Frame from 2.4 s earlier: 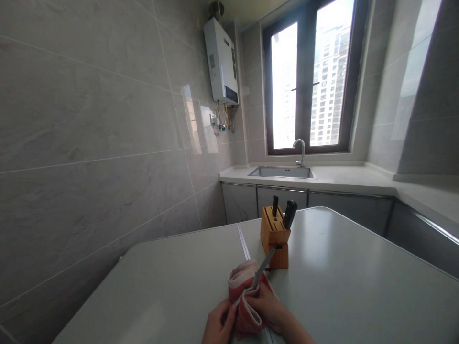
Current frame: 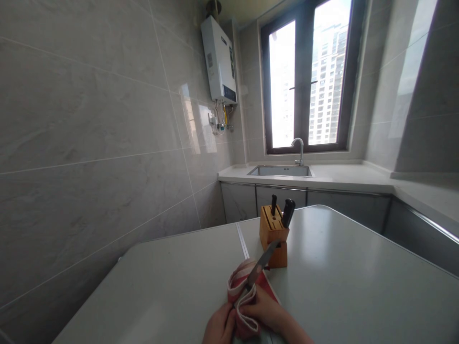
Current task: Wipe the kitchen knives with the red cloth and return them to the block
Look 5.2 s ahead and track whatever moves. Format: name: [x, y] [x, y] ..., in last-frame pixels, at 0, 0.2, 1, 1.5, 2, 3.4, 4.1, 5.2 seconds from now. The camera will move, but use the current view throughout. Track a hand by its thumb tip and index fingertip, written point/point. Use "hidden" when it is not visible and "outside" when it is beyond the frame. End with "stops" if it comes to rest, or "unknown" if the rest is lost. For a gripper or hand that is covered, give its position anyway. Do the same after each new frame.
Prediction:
left hand: [237, 309]/[243, 312] [237, 308]/[242, 310] [232, 303]/[236, 322] [236, 306]/[234, 320] [239, 311]/[236, 317] [230, 301]/[237, 317] [231, 302]/[237, 318] [234, 304]/[239, 315]
right hand: [241, 314]/[238, 296] [241, 310]/[238, 293] [242, 310]/[238, 295] [242, 307]/[238, 293] stops

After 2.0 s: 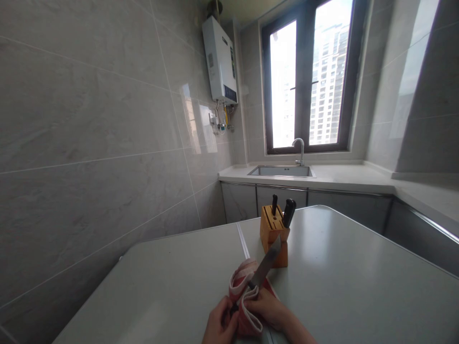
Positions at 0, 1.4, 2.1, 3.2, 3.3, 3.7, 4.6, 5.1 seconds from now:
left hand: [240, 311]/[237, 317] [231, 300]/[238, 316] [232, 301]/[238, 318] [234, 303]/[240, 314] [234, 303]/[240, 314] [235, 304]/[240, 315] [238, 307]/[233, 320] [239, 309]/[231, 319]

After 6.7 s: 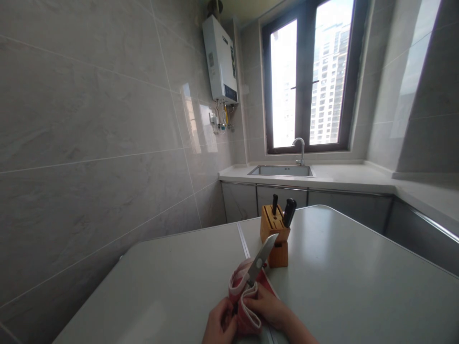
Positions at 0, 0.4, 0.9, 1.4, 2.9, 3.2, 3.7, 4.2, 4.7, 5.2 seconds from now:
left hand: [238, 315]/[232, 319] [240, 316]/[232, 320] [241, 315]/[232, 320] [243, 315]/[232, 319] [238, 310]/[232, 320] [234, 301]/[238, 311] stops

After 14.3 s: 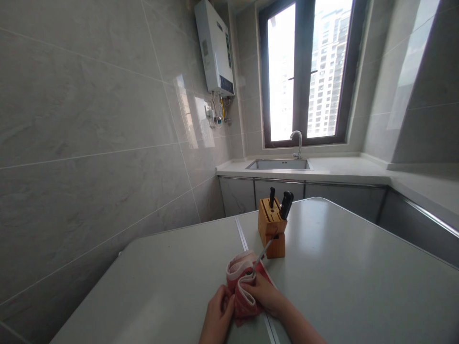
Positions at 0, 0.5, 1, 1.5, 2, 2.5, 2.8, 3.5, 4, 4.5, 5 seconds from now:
black-handled kitchen knife: [255, 265] [256, 264] [256, 264] [256, 264] [256, 264] [256, 263] [248, 266] [245, 267] [246, 269] [247, 269] [240, 267]
red cloth with white trim: [243, 283] [243, 283] [243, 284] [243, 283] [243, 283] [243, 283] [243, 287] [243, 289] stops
left hand: [235, 294]/[233, 304] [236, 294]/[233, 304] [236, 294]/[233, 305] [235, 293]/[233, 304] [235, 294]/[233, 304] [234, 293]/[233, 304] [230, 290]/[234, 302] [227, 289]/[230, 306] [231, 292]/[233, 309] [232, 294]/[233, 309] [220, 293]/[223, 310]

